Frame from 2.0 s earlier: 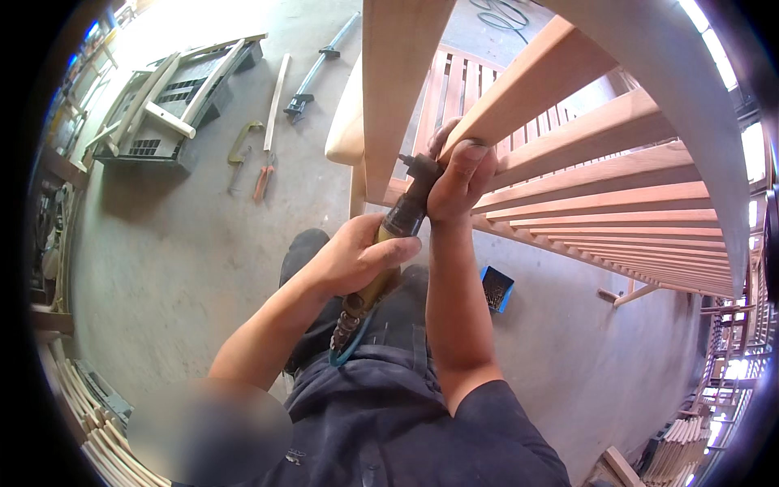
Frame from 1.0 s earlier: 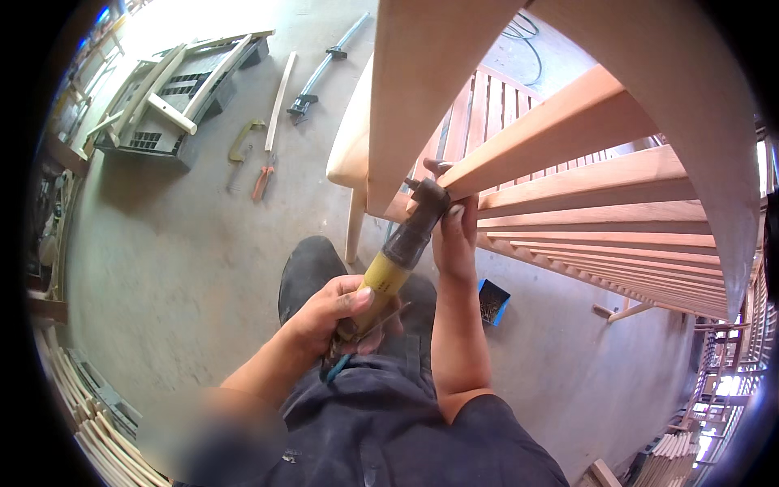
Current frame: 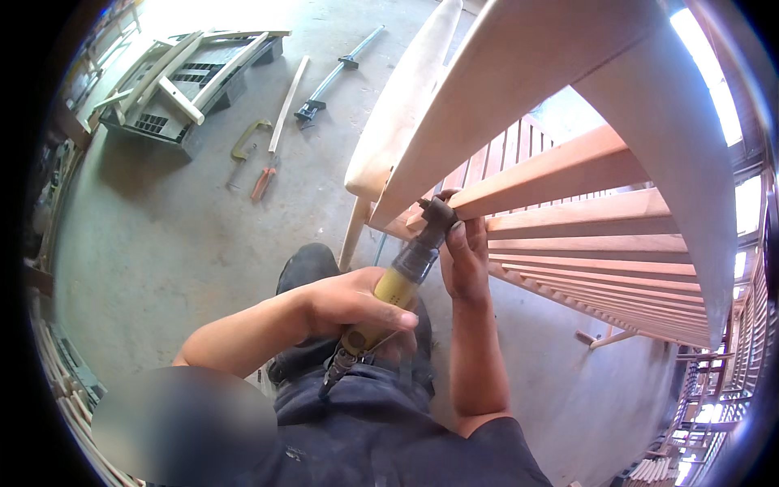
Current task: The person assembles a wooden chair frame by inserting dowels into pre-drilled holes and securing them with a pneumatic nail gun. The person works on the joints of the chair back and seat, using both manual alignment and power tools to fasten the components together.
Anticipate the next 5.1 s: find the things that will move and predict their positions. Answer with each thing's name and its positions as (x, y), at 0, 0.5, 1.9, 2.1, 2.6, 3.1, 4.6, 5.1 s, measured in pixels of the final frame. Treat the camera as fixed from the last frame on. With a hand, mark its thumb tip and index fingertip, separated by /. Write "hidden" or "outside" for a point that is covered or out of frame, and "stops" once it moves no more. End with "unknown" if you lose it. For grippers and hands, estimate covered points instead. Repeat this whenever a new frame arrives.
left hand: (414, 320)/(413, 316) (433, 319)/(409, 315) (435, 305)/(409, 307) (435, 305)/(408, 308) (429, 308)/(399, 304) (391, 298)/(414, 298) (408, 311)/(424, 297) (406, 310)/(426, 294)
right hand: (457, 226)/(449, 193) (457, 228)/(445, 193) (457, 224)/(445, 189) (457, 224)/(445, 189) (457, 225)/(449, 187) (455, 227)/(453, 193) (465, 220)/(467, 191) (460, 219)/(456, 192)

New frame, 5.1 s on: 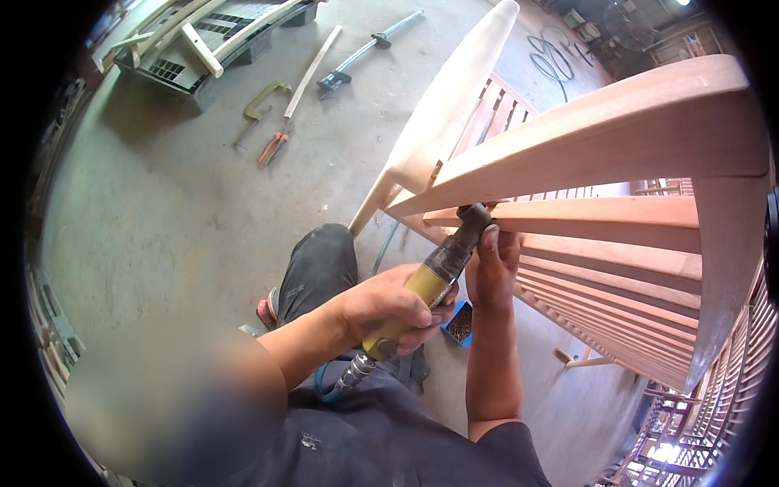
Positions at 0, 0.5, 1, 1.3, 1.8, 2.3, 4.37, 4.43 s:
yellow pneumatic angle drill with air hose: (427, 284) (433, 283) (435, 282) (435, 282) (438, 283) (438, 282) (411, 278) (413, 285)
left hand: (432, 317)/(448, 301) (439, 316)/(449, 302) (441, 315)/(452, 301) (441, 316)/(454, 301) (443, 315)/(459, 300) (439, 317)/(456, 301) (444, 257)/(436, 283) (444, 248)/(440, 282)
right hand: (493, 231)/(491, 201) (499, 230)/(494, 202) (503, 230)/(496, 198) (501, 229)/(500, 195) (505, 228)/(499, 195) (500, 229)/(494, 200) (476, 282)/(458, 258) (464, 301)/(437, 284)

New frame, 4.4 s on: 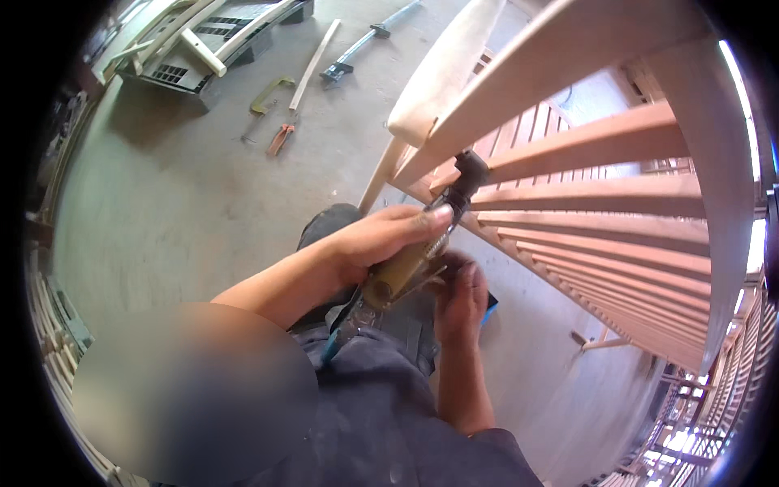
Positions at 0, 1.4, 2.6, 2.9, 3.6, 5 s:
yellow pneumatic angle drill with air hose: (417, 247) (423, 231) (422, 243) (424, 247) stops
left hand: (445, 208)/(445, 244) (426, 196)/(406, 205) (460, 218)/(452, 144) (469, 220)/(459, 157) (463, 214)/(443, 124) (464, 215)/(444, 140)
right hand: (472, 266)/(444, 252) (428, 248)/(400, 228) (472, 262)/(413, 232) (474, 253)/(389, 253) (474, 268)/(398, 240) (472, 250)/(401, 229)

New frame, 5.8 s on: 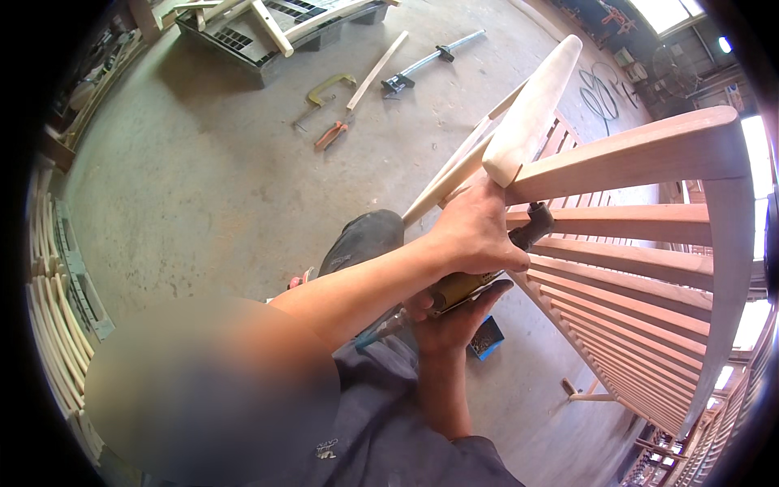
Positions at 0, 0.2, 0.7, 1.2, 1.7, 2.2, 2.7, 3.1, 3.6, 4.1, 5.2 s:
yellow pneumatic angle drill with air hose: (477, 277) (476, 277) (474, 277) (468, 272) (475, 294) (524, 405) (473, 390) (462, 394) stops
left hand: (520, 252)/(514, 185) (519, 253)/(514, 181) (517, 254)/(512, 178) (514, 255)/(506, 182) (517, 285)/(489, 227) (455, 384)/(464, 358) (377, 256)/(393, 236) (392, 126)/(378, 90) (395, 82)/(395, 69) (415, 98)/(417, 77) (451, 143)/(472, 123)

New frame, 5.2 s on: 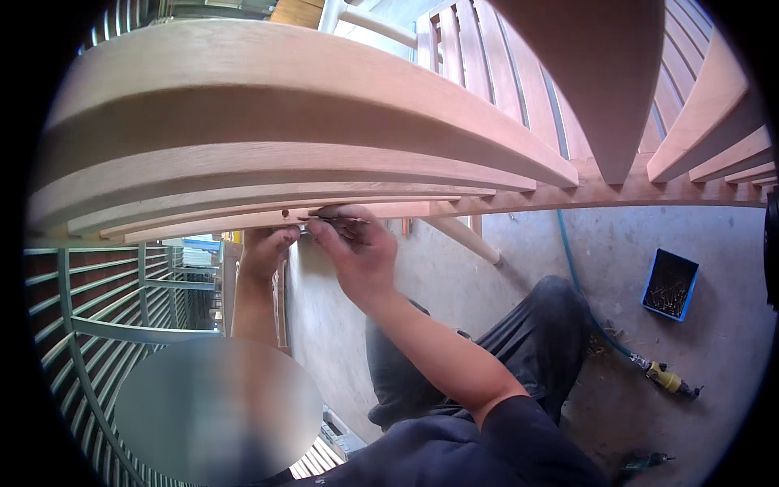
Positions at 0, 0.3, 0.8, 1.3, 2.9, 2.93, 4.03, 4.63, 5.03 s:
long metal screw: (331, 219) (312, 217) (323, 206) (324, 204) (326, 195) (325, 195) (316, 201) (319, 198) (334, 187)
left hand: (288, 234)/(288, 205) (295, 235)/(297, 209) (315, 226)/(311, 195) (316, 231)/(307, 205) (293, 234)/(294, 201) (294, 235)/(293, 202) (289, 242)/(297, 200) (299, 249)/(298, 235) (322, 185)/(339, 183)
right hand: (320, 226)/(322, 214) (299, 217)/(312, 218) (302, 204)/(314, 206) (305, 195)/(320, 210) (308, 204)/(323, 202) (307, 204)/(323, 202) (313, 198)/(338, 197) (323, 201)/(341, 199) (327, 190)/(348, 189)

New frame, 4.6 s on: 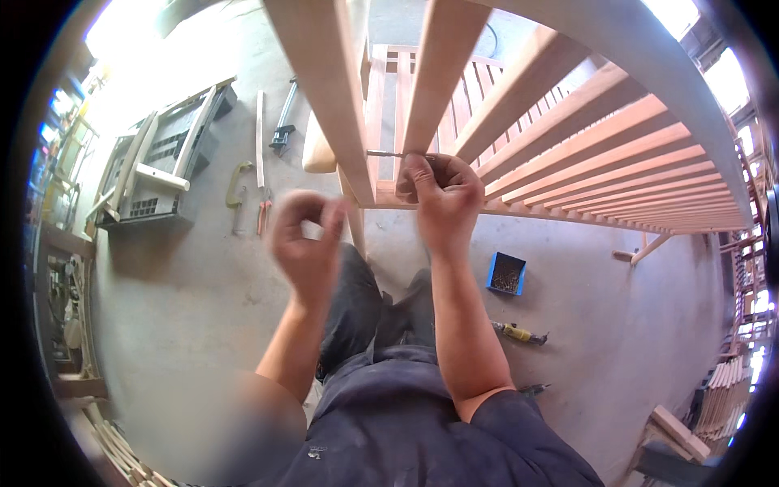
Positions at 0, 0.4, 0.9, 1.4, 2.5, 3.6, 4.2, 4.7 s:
long metal screw: (392, 155) (410, 152) stops
left hand: (357, 193)/(342, 180) (400, 146)/(400, 150) (402, 147)/(405, 152) (405, 146)/(410, 147) (408, 144)/(410, 147) stops
right hand: (419, 159)/(418, 164) (428, 153)/(426, 160) (445, 146)/(435, 159) (447, 143)/(438, 165) (443, 146)/(437, 171) (442, 150)/(431, 160) stops

